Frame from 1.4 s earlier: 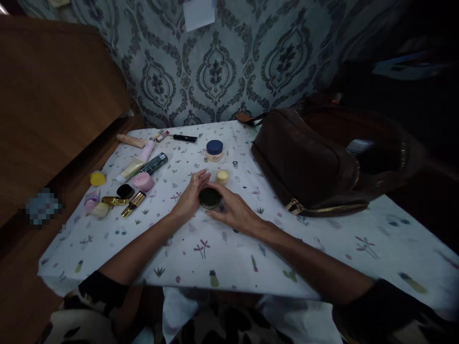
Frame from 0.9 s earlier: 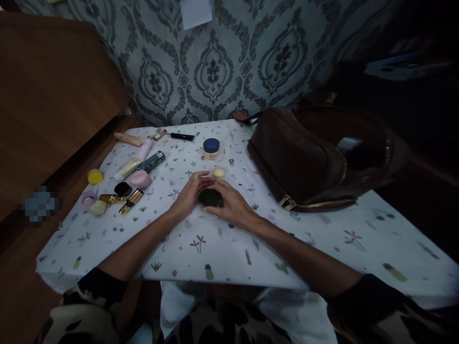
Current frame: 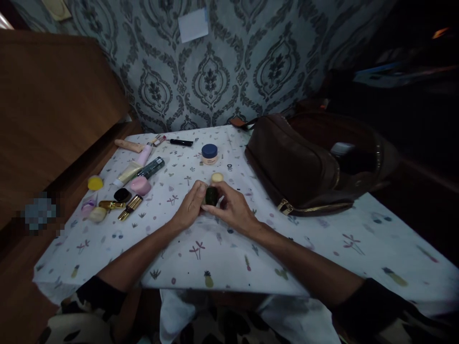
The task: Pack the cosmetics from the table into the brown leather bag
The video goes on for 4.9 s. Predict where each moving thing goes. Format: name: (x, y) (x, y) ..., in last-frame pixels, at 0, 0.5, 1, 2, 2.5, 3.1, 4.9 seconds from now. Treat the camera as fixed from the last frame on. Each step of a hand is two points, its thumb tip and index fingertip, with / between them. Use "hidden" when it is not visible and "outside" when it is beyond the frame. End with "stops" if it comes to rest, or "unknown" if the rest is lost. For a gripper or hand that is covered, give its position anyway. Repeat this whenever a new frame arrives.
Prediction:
small green jar with dark lid: (211, 196) (209, 197) (225, 185) (393, 126) (359, 136) hidden hidden
left hand: (205, 185)/(208, 196) (214, 198)/(213, 186) (215, 144)/(233, 160) (318, 181)/(352, 166) (309, 184)/(338, 175) (310, 188)/(338, 173) (308, 181)/(336, 173)
right hand: (202, 205)/(209, 191) (211, 190)/(210, 198) (215, 193)/(219, 173) (389, 134)/(394, 111) (360, 146)/(352, 129) (328, 177)/(313, 173) (320, 184)/(317, 187)

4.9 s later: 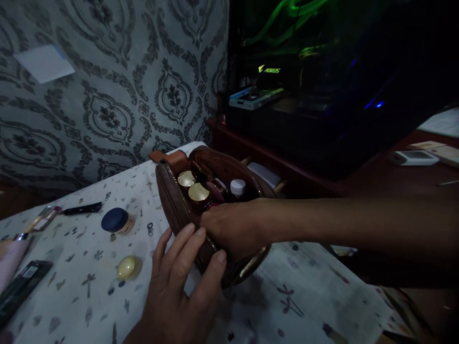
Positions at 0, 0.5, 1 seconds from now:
right hand: (221, 257)/(222, 254) (216, 242)/(207, 242) (216, 251)/(218, 250)

